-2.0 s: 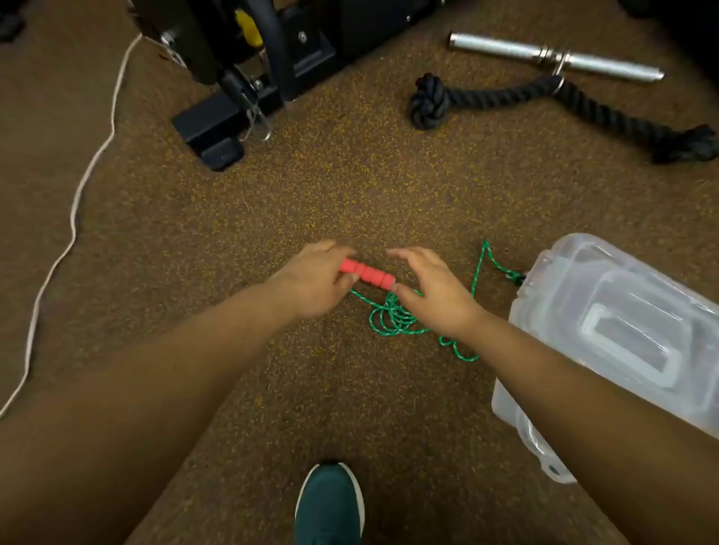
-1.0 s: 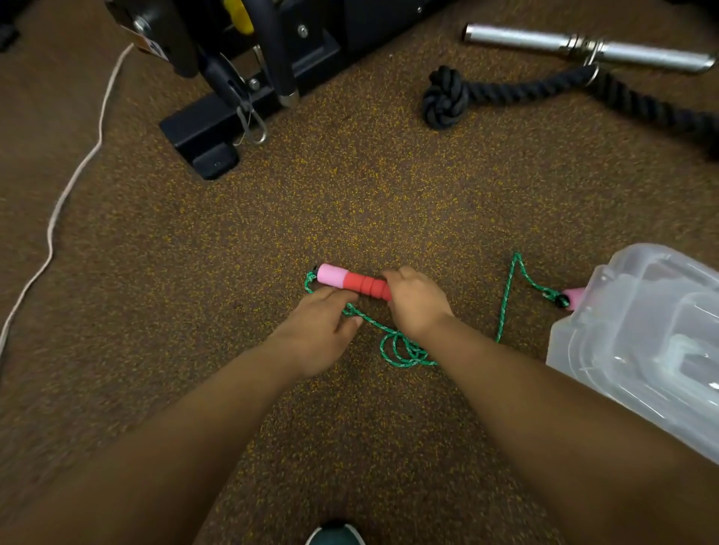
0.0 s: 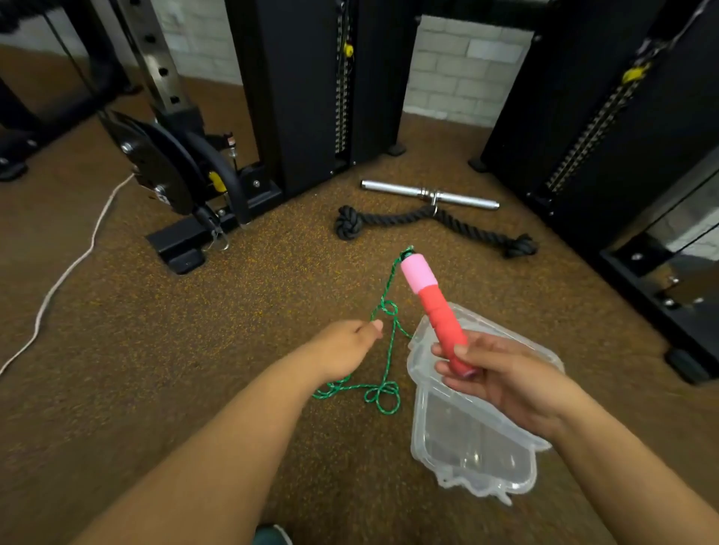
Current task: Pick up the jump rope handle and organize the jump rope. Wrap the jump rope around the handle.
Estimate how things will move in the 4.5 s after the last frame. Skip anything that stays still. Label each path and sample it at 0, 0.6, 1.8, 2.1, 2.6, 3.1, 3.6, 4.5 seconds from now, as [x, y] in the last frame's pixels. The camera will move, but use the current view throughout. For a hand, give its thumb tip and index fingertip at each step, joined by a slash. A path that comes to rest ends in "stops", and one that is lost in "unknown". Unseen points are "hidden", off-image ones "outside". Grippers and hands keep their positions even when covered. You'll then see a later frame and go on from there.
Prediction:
green jump rope with pink and red handles: [429, 297] [394, 314] [375, 369] [377, 375] [364, 422] [353, 381] [379, 368] [368, 395]
left hand: [378, 320]/[381, 338] [331, 262]/[398, 315] [360, 270]/[401, 284] [386, 278]/[404, 301] [425, 345]/[421, 385] [394, 289]/[379, 321] [387, 264]/[396, 300] [414, 268]/[429, 375]
right hand: [454, 353]/[436, 341] [436, 381]/[406, 360] [414, 448]/[403, 430] [402, 438]/[392, 374] [393, 358]/[374, 348] [429, 336]/[415, 342] [405, 340]/[399, 349] [420, 305]/[416, 304]

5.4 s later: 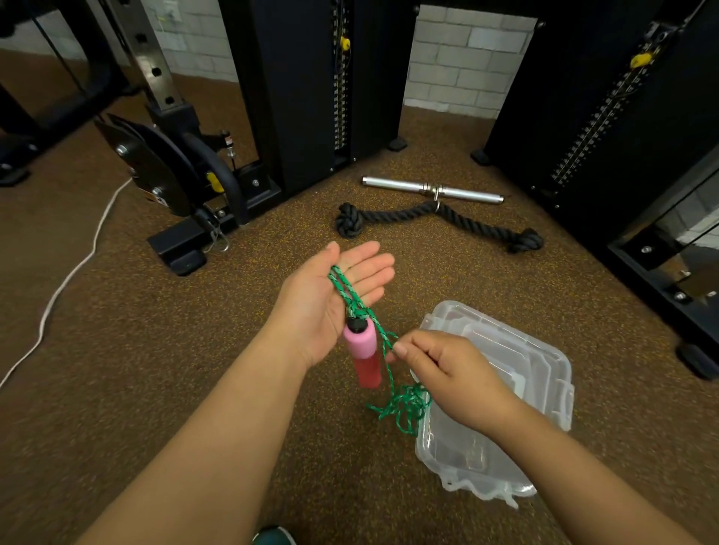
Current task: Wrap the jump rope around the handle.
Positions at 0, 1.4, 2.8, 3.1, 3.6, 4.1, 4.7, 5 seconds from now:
green jump rope with pink and red handles: [359, 335] [365, 381] [353, 380] [354, 365] [331, 328] [355, 368] [366, 323] [360, 346]
left hand: [335, 245]/[382, 250] [425, 300]/[445, 334] [425, 310]/[430, 333] [403, 266]/[398, 317] [325, 218]/[328, 264] [389, 263]/[379, 307] [326, 225]/[380, 239] [357, 235]/[413, 277]
right hand: [395, 345]/[386, 362] [447, 271]/[430, 285] [427, 286]/[423, 301] [431, 288]/[410, 299] [424, 311]/[406, 315] [397, 322]/[381, 288] [391, 330]/[386, 349] [406, 313]/[403, 339]

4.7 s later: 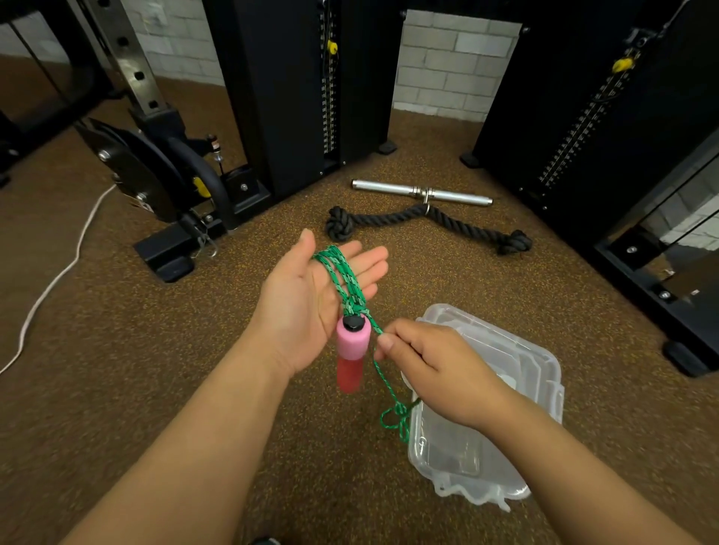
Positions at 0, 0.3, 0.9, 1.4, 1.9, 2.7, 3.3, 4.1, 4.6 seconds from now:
green jump rope with pink and red handles: [354, 330] [347, 354] [342, 371] [348, 359] [352, 333] [337, 353] [324, 336] [341, 355] [354, 353]
left hand: [311, 231]/[368, 244] [343, 242]/[400, 283] [398, 279]/[381, 321] [367, 250]/[362, 284] [347, 255]/[368, 244] [378, 263]/[374, 298] [334, 237]/[342, 266] [377, 265]/[373, 298] [346, 231]/[421, 286]
right hand: [379, 337]/[374, 356] [393, 321]/[390, 346] [424, 291]/[406, 314] [418, 299]/[399, 312] [372, 346]/[383, 381] [436, 288]/[400, 307] [420, 326]/[415, 325] [431, 291]/[409, 298] [400, 322]/[398, 336]

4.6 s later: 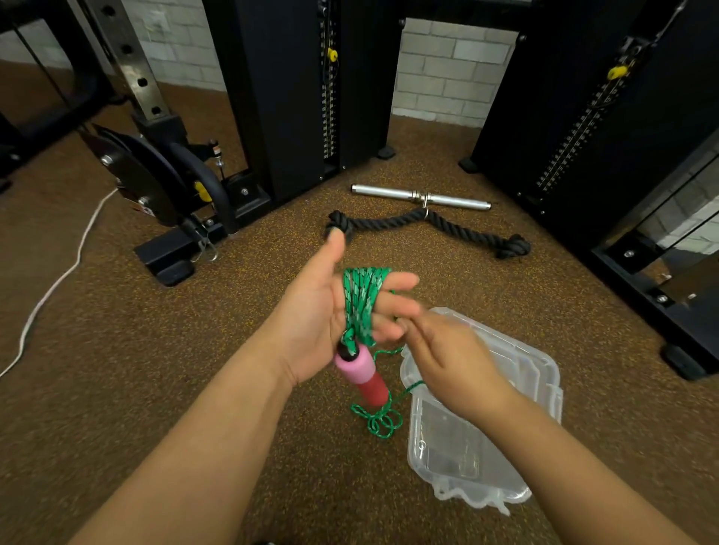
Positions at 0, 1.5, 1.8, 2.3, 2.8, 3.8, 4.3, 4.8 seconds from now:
green jump rope with pink and red handles: [354, 355] [361, 383] [360, 372] [346, 328] [341, 339] [361, 379] [364, 368] [371, 356]
left hand: [347, 235]/[420, 289] [408, 301]/[442, 341] [392, 274]/[428, 315] [324, 234]/[375, 239] [308, 234]/[371, 255] [405, 336]/[418, 339] [423, 306]/[420, 333] [407, 273]/[403, 311]
right hand: [399, 324]/[397, 339] [416, 295]/[402, 309] [412, 295]/[405, 315] [389, 325]/[387, 353] [381, 332]/[391, 354] [395, 322]/[387, 340] [401, 311]/[395, 332] [403, 311]/[394, 317]

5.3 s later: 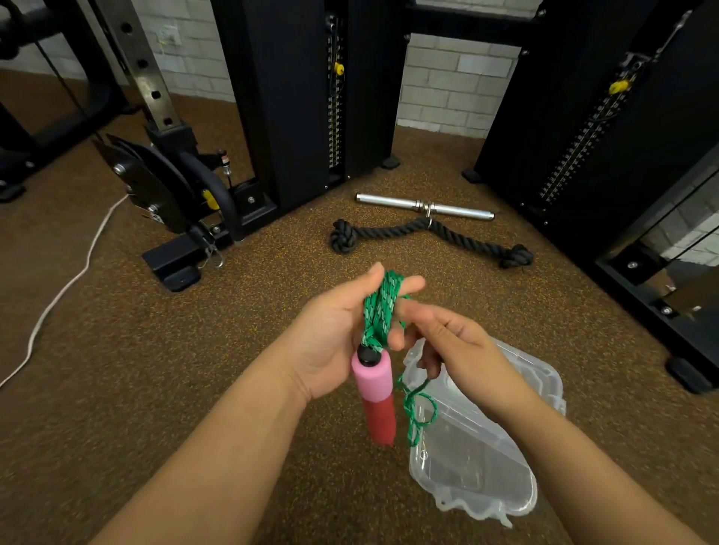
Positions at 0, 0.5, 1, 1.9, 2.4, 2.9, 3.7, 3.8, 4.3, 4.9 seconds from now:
green jump rope with pink and red handles: [371, 362] [364, 347] [371, 386] [348, 335] [353, 360] [335, 380] [309, 339] [301, 335] [311, 340] [315, 336]
left hand: [386, 266]/[430, 288] [353, 257]/[398, 263] [436, 340]/[439, 367] [340, 242]/[382, 249] [347, 254]/[397, 279] [393, 309]/[406, 333] [324, 246]/[345, 270] [313, 242]/[334, 265] [333, 247]/[350, 274] [328, 247]/[345, 275]
right hand: [413, 315]/[391, 325] [391, 341]/[391, 364] [433, 284]/[430, 295] [386, 346]/[387, 369] [396, 331]/[385, 346] [418, 301]/[407, 328] [359, 327]/[364, 315] [375, 313]/[359, 302] [430, 243]/[414, 277] [448, 269]/[422, 275]

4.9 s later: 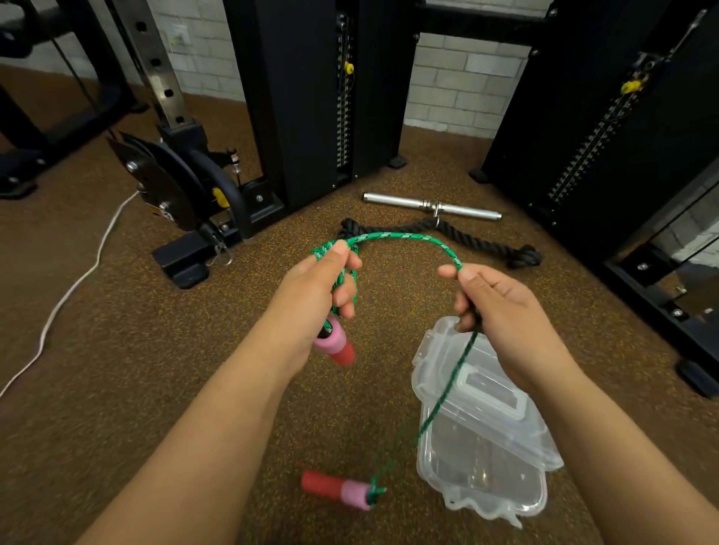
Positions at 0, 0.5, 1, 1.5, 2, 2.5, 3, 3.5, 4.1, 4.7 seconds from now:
green jump rope with pink and red handles: [330, 333] [345, 339] [367, 342] [360, 324] [351, 376] [336, 387] [353, 339] [360, 307] [347, 373] [362, 350]
left hand: [343, 244]/[361, 273] [361, 251]/[375, 283] [366, 247]/[383, 276] [348, 240]/[420, 276] [421, 297]/[411, 322] [432, 315]/[410, 349] [338, 226]/[394, 243] [358, 233]/[407, 282] [411, 282]/[411, 337] [343, 228]/[400, 256]
right hand: [463, 268]/[436, 273] [438, 285]/[425, 276] [407, 305]/[401, 329] [376, 348]/[378, 354] [438, 282]/[426, 308] [441, 278]/[436, 298] [395, 325]/[387, 351] [387, 323]/[384, 353] [439, 274]/[426, 302] [403, 314]/[398, 336]

